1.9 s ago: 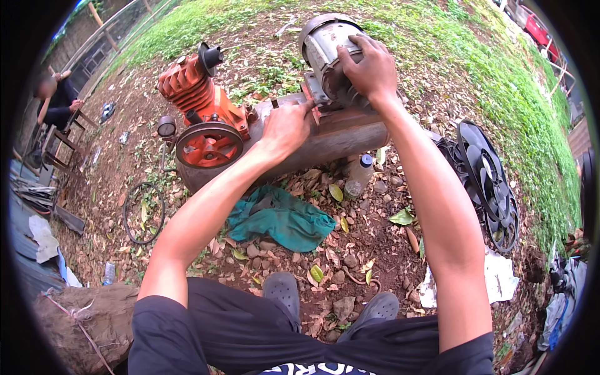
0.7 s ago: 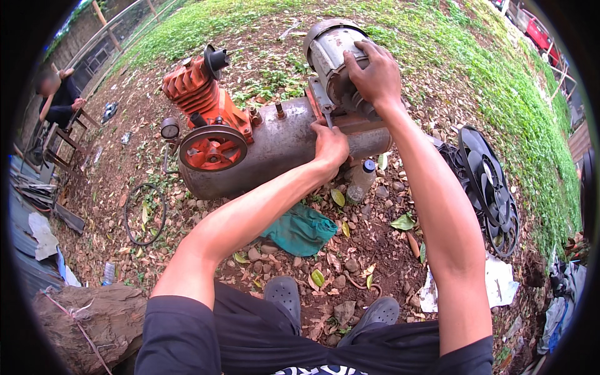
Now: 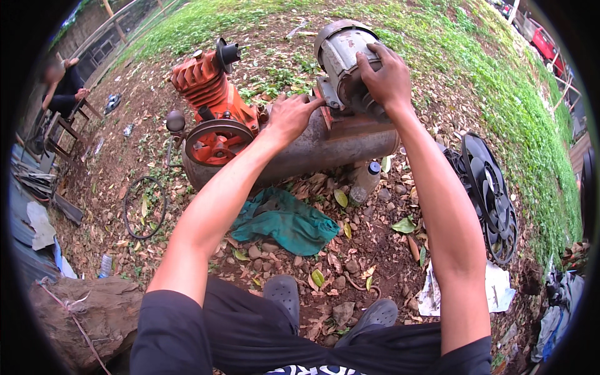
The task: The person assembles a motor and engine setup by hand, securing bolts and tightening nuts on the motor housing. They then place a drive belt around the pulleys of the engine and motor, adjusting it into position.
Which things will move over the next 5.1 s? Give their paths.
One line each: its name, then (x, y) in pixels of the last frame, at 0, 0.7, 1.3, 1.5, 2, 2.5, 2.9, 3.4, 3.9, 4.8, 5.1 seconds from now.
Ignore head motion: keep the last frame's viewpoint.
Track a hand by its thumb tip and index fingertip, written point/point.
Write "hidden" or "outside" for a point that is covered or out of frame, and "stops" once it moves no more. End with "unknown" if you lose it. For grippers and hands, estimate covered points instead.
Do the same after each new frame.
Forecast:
metal open-end wrench: (319, 101) (331, 120) (329, 114) (329, 113) (323, 98) (324, 114) (327, 112) (328, 100) (321, 111) (320, 98) (318, 101)
left hand: (308, 107)/(325, 100) (332, 121)/(322, 131) (332, 118)/(323, 122) (329, 121)/(325, 121) (318, 98)/(324, 93) (325, 120)/(313, 123) (328, 119)/(321, 118) (322, 99)/(324, 96) (318, 117)/(308, 118) (317, 99)/(320, 95) (314, 107)/(302, 107)

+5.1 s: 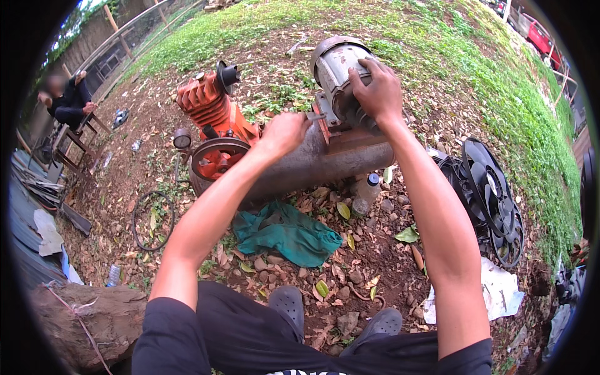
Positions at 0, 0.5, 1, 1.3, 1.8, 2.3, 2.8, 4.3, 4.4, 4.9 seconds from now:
metal open-end wrench: (315, 117) (324, 130) (316, 117) (309, 122) (332, 142) (323, 129) (319, 113) (321, 124) (319, 122) (307, 100)
left hand: (311, 123)/(300, 124) (325, 134)/(317, 135) (312, 119)/(310, 113) (305, 129)/(296, 128) (333, 147)/(322, 145) (323, 132)/(316, 134) (308, 114)/(310, 111) (320, 129)/(309, 131) (314, 125)/(308, 122) (304, 103)/(289, 100)

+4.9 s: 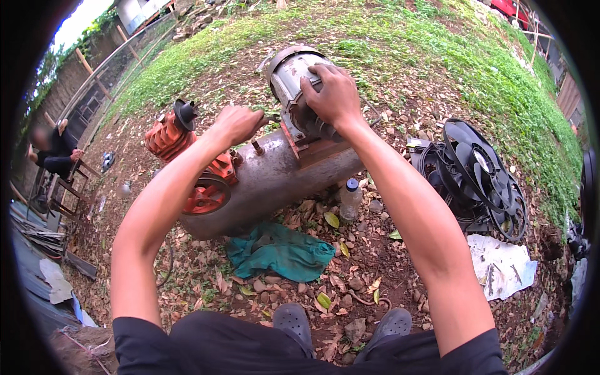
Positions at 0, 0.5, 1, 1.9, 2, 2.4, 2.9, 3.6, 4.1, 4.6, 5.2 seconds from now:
metal open-end wrench: (271, 118) (289, 143) (291, 147) (286, 136) (286, 135) (277, 148) (295, 143) (283, 134) (295, 145) (294, 142) (287, 135)
left hand: (268, 122)/(253, 122) (291, 147)/(279, 157) (294, 148)/(284, 162) (285, 137)/(281, 132) (282, 137)/(278, 132) (279, 150)/(268, 155) (296, 145)/(285, 155) (285, 138)/(274, 135) (298, 149)/(285, 162) (297, 145)/(287, 156) (289, 139)/(277, 137)

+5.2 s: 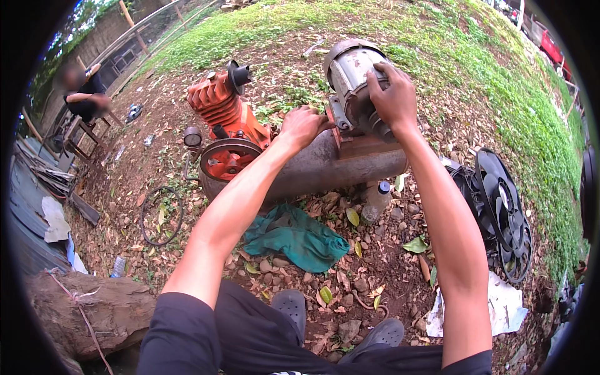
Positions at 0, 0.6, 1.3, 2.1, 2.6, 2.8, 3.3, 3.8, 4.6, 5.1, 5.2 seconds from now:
metal open-end wrench: (333, 124) (334, 134) (336, 133) (332, 121) (340, 135) (336, 135) (335, 129) (325, 121) (339, 135) (334, 129) (334, 128)
left hand: (334, 128)/(322, 124) (338, 138)/(320, 145) (340, 133)/(327, 140) (330, 126)/(319, 124) (340, 138)/(327, 146) (337, 137)/(323, 147) (334, 134)/(320, 134) (324, 127)/(312, 123) (339, 137)/(326, 145) stops

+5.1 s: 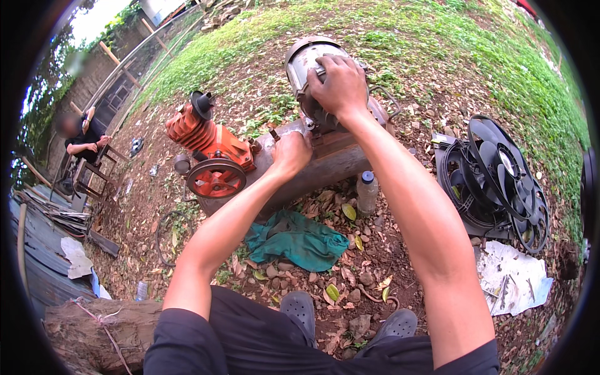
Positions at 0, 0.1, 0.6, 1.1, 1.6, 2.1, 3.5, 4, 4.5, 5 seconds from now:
metal open-end wrench: (308, 129) (308, 129) (314, 129) (308, 134) (346, 195) (399, 183) (428, 182) (438, 197) (470, 222) (494, 245)
left hand: (310, 133)/(298, 146) (312, 132)/(300, 145) (317, 133)/(309, 145) (307, 136)/(299, 141) (349, 179)/(348, 192) (410, 166)/(404, 158) (261, 78)/(281, 74) (252, 69)/(260, 67) (281, 90)/(290, 91) (373, 174)/(363, 172)
right hand: (313, 71)/(322, 59) (312, 71)/(321, 58) (315, 71)/(324, 58) (323, 106)/(329, 68) (350, 206)/(359, 209) (398, 199)/(395, 201) (427, 183)/(428, 196) (433, 196)/(436, 208) (465, 224)/(465, 226) (491, 245)/(493, 253)

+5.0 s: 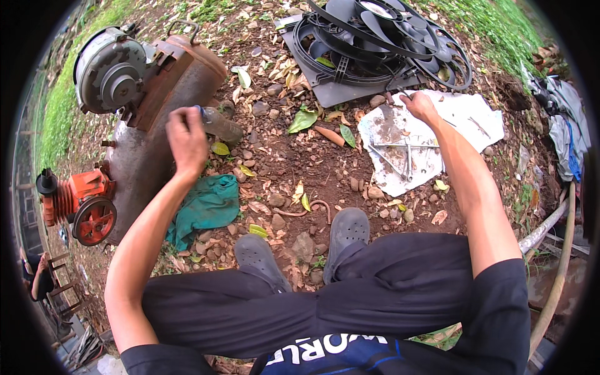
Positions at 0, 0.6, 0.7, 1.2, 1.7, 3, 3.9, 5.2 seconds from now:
metal open-end wrench: (407, 96) (428, 112) (423, 111) (382, 79) (261, 10) (198, 25) (208, 33) (197, 46)
small bolt with nut: hidden hidden hidden hidden (241, 25) (197, 42) (202, 46) (192, 67)
left hand: (196, 107)/(191, 112) (310, 136)/(307, 122) (312, 144)/(307, 130) (246, 127)/(241, 119) (233, 32)/(235, 29) (205, 39)/(210, 45) (197, 43)/(210, 54) (182, 66)/(202, 71)
right hand: (403, 98)/(411, 105) (427, 118)/(429, 114) (423, 117)/(426, 114) (381, 79)/(383, 72) (239, 25)/(249, 30) (196, 34)/(203, 36) (208, 43)/(209, 41) (197, 61)/(190, 59)

